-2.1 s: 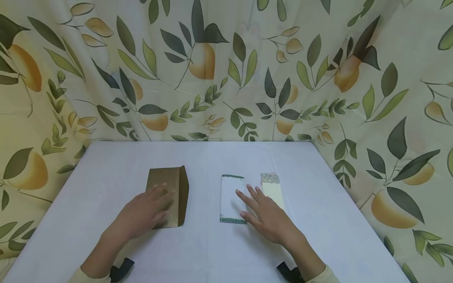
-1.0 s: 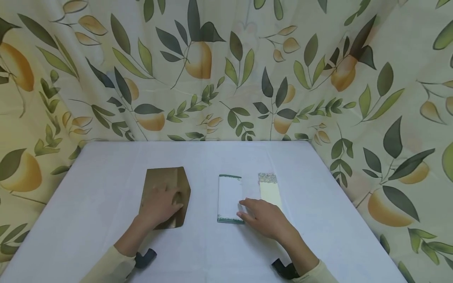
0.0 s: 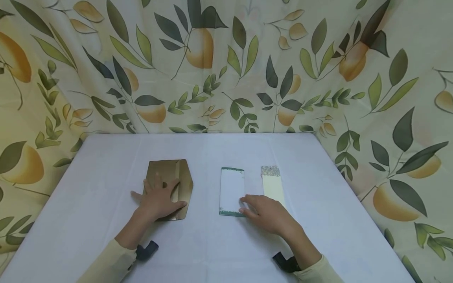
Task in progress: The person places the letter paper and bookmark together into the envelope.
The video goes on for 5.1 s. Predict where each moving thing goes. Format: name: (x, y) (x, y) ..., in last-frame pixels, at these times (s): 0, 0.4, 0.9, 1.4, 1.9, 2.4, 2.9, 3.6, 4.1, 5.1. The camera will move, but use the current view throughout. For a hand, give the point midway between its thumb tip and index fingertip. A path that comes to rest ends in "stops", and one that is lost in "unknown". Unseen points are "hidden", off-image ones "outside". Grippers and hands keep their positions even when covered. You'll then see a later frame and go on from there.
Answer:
white letter paper with green edges: (232, 192) (232, 192) (232, 192) (232, 192) (232, 192) (232, 192) (232, 192) (230, 190) (230, 186) (221, 170)
right hand: (248, 206) (248, 207) (248, 206) (249, 207) (254, 195) (248, 183) (244, 177) (240, 172) (238, 173) (237, 161)

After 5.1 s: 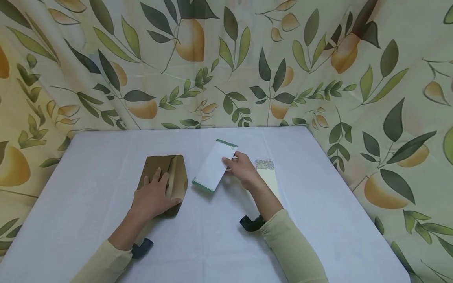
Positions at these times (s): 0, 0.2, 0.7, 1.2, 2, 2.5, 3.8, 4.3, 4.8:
white letter paper with green edges: (215, 166) (212, 167) (204, 166) (193, 170) (184, 177) (182, 180) (177, 181) stops
right hand: (231, 156) (229, 157) (220, 157) (209, 159) (199, 166) (200, 174) (189, 176) (183, 177) (184, 178)

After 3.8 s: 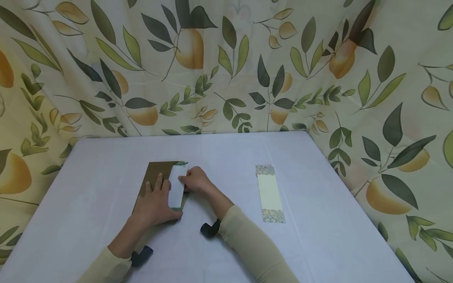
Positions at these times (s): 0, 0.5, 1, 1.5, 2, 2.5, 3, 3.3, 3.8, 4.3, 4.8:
white letter paper with green edges: (177, 186) (175, 185) (175, 185) (173, 185) (171, 178) (170, 174) (169, 180) (168, 181) stops
right hand: (189, 181) (183, 183) (184, 184) (184, 184) (180, 185) stops

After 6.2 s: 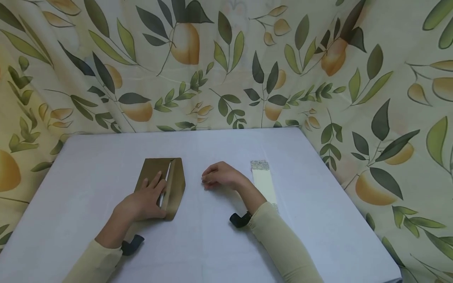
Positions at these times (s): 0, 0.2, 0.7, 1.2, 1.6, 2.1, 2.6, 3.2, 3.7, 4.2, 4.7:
cream bookmark with patterned ends and pink tassel: (265, 185) (265, 185) (265, 185) (265, 185) (265, 185) (265, 185) (265, 185) (264, 187) (262, 185) (255, 181) (250, 181)
right hand: (212, 179) (223, 176) (251, 169) (271, 173) (278, 174) (280, 175) (275, 175) (274, 177) (272, 173) (266, 170) (262, 169)

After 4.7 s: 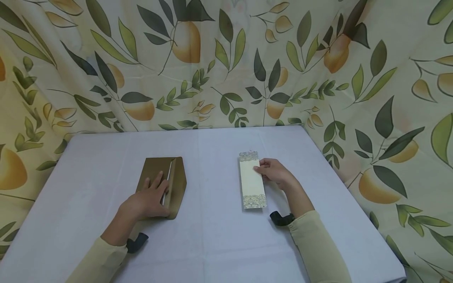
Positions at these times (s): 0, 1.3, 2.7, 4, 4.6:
cream bookmark with patterned ends and pink tassel: (251, 179) (233, 175) (203, 182) (182, 184) (181, 182)
right hand: (263, 168) (244, 164) (214, 168) (198, 174) (197, 173)

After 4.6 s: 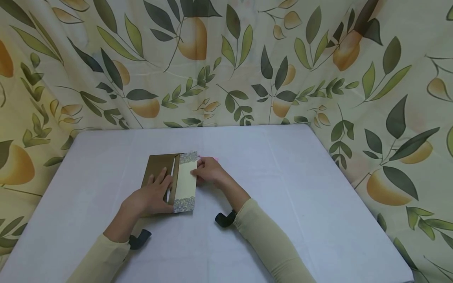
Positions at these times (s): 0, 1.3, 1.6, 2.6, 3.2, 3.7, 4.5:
brown envelope: (163, 184) (162, 184) (163, 184) (164, 184) (166, 183) (167, 183) (172, 182)
cream bookmark with patterned ends and pink tassel: (186, 181) (181, 180) (180, 181) (179, 180) (179, 180) (177, 179) (178, 169)
right hand: (201, 171) (197, 171) (195, 172) (195, 171) (191, 182) (187, 182) (185, 182)

